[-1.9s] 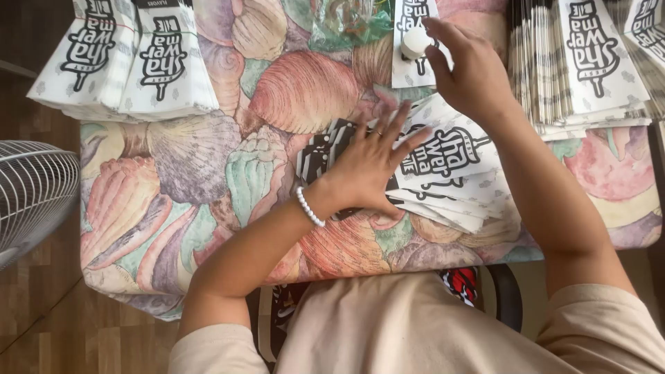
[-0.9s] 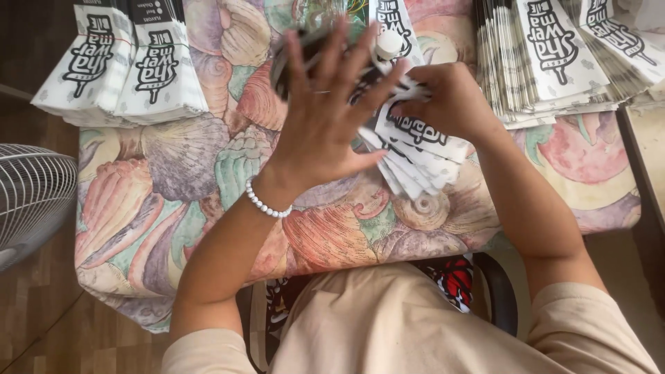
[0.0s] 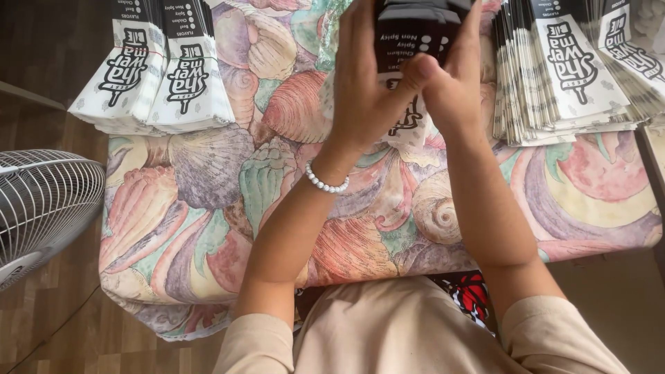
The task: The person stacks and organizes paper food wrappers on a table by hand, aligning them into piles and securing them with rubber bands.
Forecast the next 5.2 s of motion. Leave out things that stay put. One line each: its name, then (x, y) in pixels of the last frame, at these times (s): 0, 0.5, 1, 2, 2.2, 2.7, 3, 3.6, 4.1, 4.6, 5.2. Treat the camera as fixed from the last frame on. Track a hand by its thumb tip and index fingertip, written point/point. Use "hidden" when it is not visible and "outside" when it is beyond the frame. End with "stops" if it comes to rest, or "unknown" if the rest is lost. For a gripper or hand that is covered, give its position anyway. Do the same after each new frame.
stack of black-and-white paper wrappers: (410, 60) (409, 64) (394, 67) (398, 96) (378, 93) (366, 101) (367, 105) (380, 89) (377, 92) (373, 88) (375, 83)
left hand: (428, 69)/outside (383, 43)/outside (415, 90)/(402, 12) (414, 120)/(415, 24) (400, 119)/(391, 42) (382, 127)/(369, 44) (397, 130)/(382, 42) (338, 95)/(314, 11) (334, 99)/(341, 52) (334, 56)/(351, 41) (364, 101)/(334, 47)
right hand: (418, 55)/outside (423, 63)/(429, 27) (403, 52)/(409, 20) (362, 142)/(373, 82) (352, 145)/(388, 45) (341, 147)/(425, 38) (348, 158)/(410, 43) (393, 93)/(401, 91) (388, 128)/(377, 79) (411, 86)/(373, 74) (411, 101)/(368, 64)

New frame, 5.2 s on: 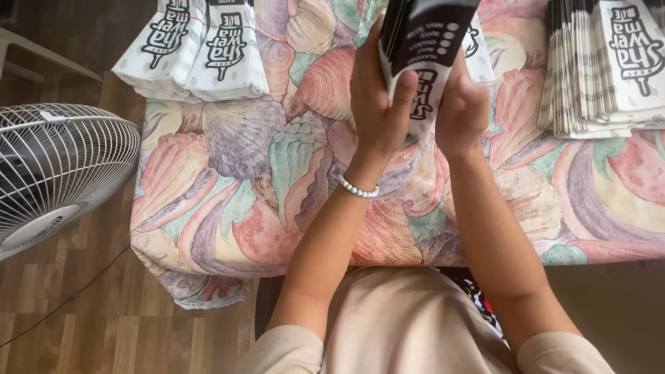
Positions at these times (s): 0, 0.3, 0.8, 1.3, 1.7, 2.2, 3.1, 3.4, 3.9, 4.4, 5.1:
stack of black-and-white paper wrappers: (422, 57) (424, 67) (407, 60) (407, 65) (403, 74) (424, 84) (435, 83) (427, 92) (429, 76) (417, 65) (422, 64)
left hand: (409, 76)/(380, 19) (386, 70)/(378, 20) (414, 86)/(360, 52) (414, 92)/(377, 72) (406, 98)/(382, 90) (424, 149)/(404, 100) (471, 115)/(465, 1) (456, 116)/(468, 37) (411, 119)/(368, 35) (418, 85)/(398, 66) (421, 99)/(392, 65)
right hand: (461, 76)/(417, 36) (452, 85)/(423, 50) (424, 79)/(418, 54) (423, 85)/(416, 61) (416, 96)/(404, 66) (388, 110)/(426, 36) (400, 129)/(423, 55) (490, 98)/(438, 42) (447, 79)/(439, 72) (432, 81)/(423, 73) (483, 72)/(511, 6)

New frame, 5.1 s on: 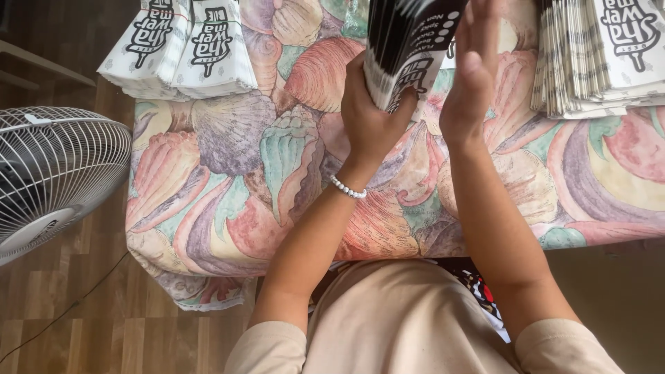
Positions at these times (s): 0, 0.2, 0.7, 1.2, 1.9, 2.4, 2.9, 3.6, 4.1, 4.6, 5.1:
stack of black-and-white paper wrappers: (407, 50) (419, 42) (412, 39) (416, 51) (382, 64) (401, 128) stops
left hand: (409, 86)/(376, 52) (417, 86)/(379, 59) (415, 93)/(383, 67) (404, 83)/(393, 84) (400, 104)/(380, 90) (378, 169)/(384, 80) (360, 141)/(362, 113) (346, 146)/(367, 96) (338, 154)/(366, 100) (340, 156)/(366, 98) (332, 153)/(362, 96)
right hand: (468, 54)/outside (387, 31)/outside (379, 3)/outside (424, 83)/(408, 60) (419, 70)/(409, 67) (411, 112)/(399, 92) (431, 172)/(408, 89) (441, 172)/(409, 86) (431, 173)/(403, 87) (453, 173)/(413, 89) (451, 166)/(416, 88)

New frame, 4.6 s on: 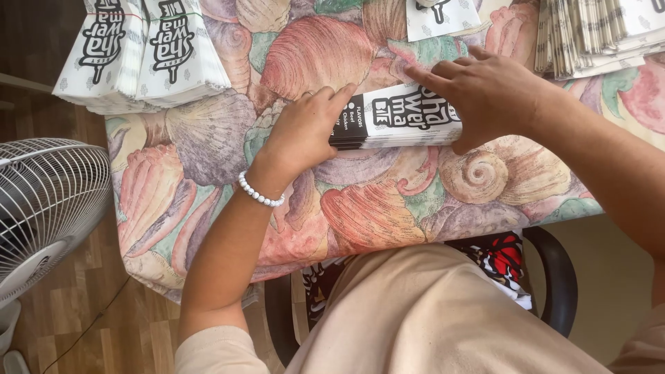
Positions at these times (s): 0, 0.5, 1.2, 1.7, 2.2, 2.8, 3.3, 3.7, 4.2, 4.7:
left hand: (332, 151)/(352, 84) (323, 149)/(347, 83) (324, 145)/(354, 79) (335, 150)/(356, 79) (322, 143)/(350, 80) (369, 152)/(367, 99) (367, 156)/(353, 98) (349, 153)/(352, 89) (343, 132)/(349, 111) (338, 132)/(347, 116)
right hand: (455, 155)/(403, 67) (453, 147)/(406, 66) (471, 164)/(434, 55) (467, 163)/(433, 60) (466, 157)/(437, 56) (465, 154)/(440, 67) (462, 151)/(430, 58) (482, 158)/(511, 6) (466, 149)/(508, 28) (419, 160)/(393, 65)

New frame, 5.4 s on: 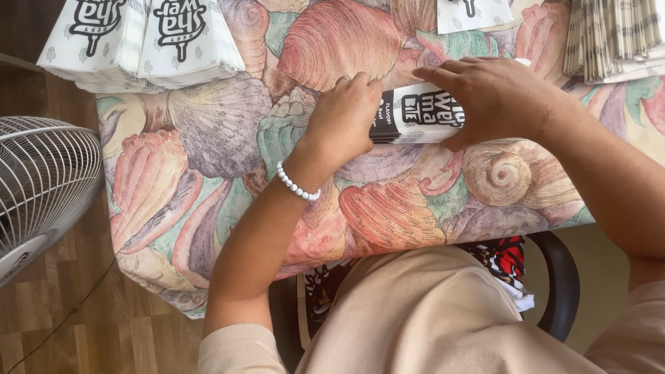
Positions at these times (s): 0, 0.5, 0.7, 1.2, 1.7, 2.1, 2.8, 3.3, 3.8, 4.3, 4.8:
stack of black-and-white paper wrappers: (424, 112) (424, 112) (423, 112) (426, 111) (429, 112) (430, 63) (466, 4) (450, 3) outside outside (429, 87)
left hand: (362, 140)/(371, 107) (372, 154)/(368, 106) (371, 153)/(368, 106) (370, 149)/(365, 114) (372, 150)/(373, 94) (437, 96)/(354, 4) (496, 7)/outside (470, 27)/outside (438, 51)/(396, 26) (412, 75)/(379, 45) (416, 137)/(424, 80)
right hand: (445, 153)/(414, 70) (441, 152)/(406, 64) (441, 151)/(405, 66) (430, 143)/(420, 71) (429, 151)/(410, 84) (467, 53)/(467, 47) (488, 37)/outside (467, 27)/(451, 10) (454, 48)/(448, 20) (440, 27)/(425, 4) (446, 69)/(422, 58)

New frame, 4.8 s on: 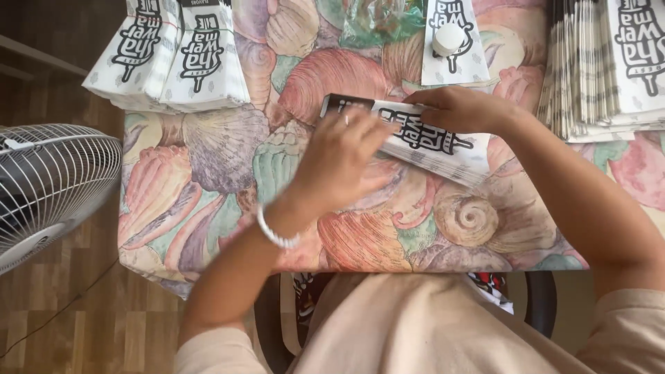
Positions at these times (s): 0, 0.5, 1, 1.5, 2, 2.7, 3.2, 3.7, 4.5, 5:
left hand: (389, 176)/(396, 128) (352, 143)/(363, 106) (350, 153)/(356, 118) (344, 147)/(356, 120) (351, 156)/(357, 116) (349, 154)/(355, 119) (349, 152)/(353, 119) (353, 157)/(371, 104) (379, 153)/(384, 119) (378, 152)/(382, 113)
right hand: (422, 118)/(405, 106) (431, 173)/(420, 82) (432, 180)/(411, 91) (433, 179)/(416, 91) (446, 188)/(439, 75) (476, 185)/(517, 94) (409, 152)/(410, 102) (397, 163)/(401, 118) (400, 166)/(399, 117) (405, 167)/(409, 118)

